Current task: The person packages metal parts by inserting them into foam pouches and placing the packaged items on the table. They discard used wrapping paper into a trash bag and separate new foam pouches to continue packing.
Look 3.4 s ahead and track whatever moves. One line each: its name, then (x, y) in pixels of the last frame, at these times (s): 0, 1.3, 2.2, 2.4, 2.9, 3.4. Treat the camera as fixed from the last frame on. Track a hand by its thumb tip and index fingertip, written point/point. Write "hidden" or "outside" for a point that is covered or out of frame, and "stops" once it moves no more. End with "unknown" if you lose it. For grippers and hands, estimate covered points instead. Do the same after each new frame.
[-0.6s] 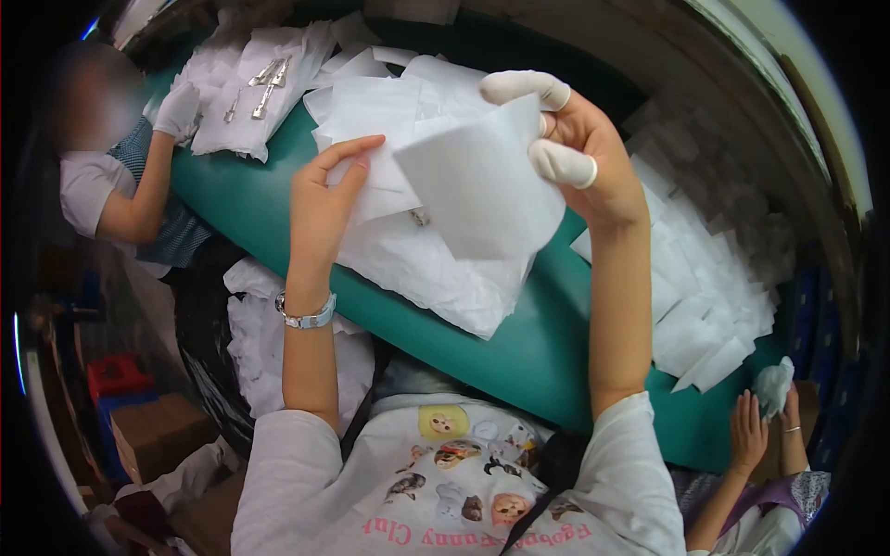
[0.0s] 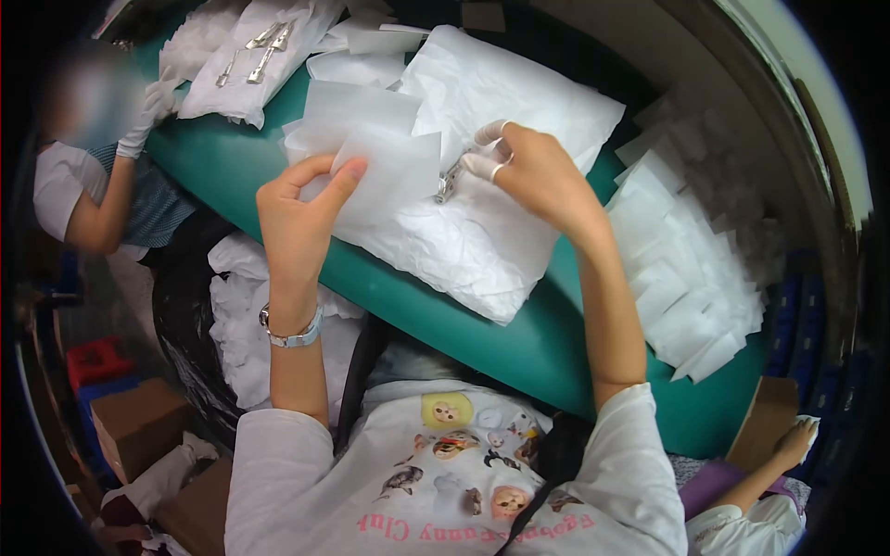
shiny metal part: (449, 179) (493, 175) hidden hidden hidden hidden
bunch of white foam pouches: (355, 146) (356, 167) (568, 200) (578, 223) (469, 260) (426, 309)
white foam pouch: hidden (390, 189) (599, 282) (659, 340) hidden hidden
left hand: (362, 165)/(352, 166) (372, 203)/(354, 199) (534, 227)/(538, 205) (546, 226)/(553, 216) (431, 280)/(447, 264) (400, 326)/(415, 318)
right hand: (471, 168)/(493, 146) (549, 158)/(545, 139) (625, 299)/(647, 278) (682, 346)/(694, 325) (600, 252)/(609, 222) (502, 185)/(512, 141)

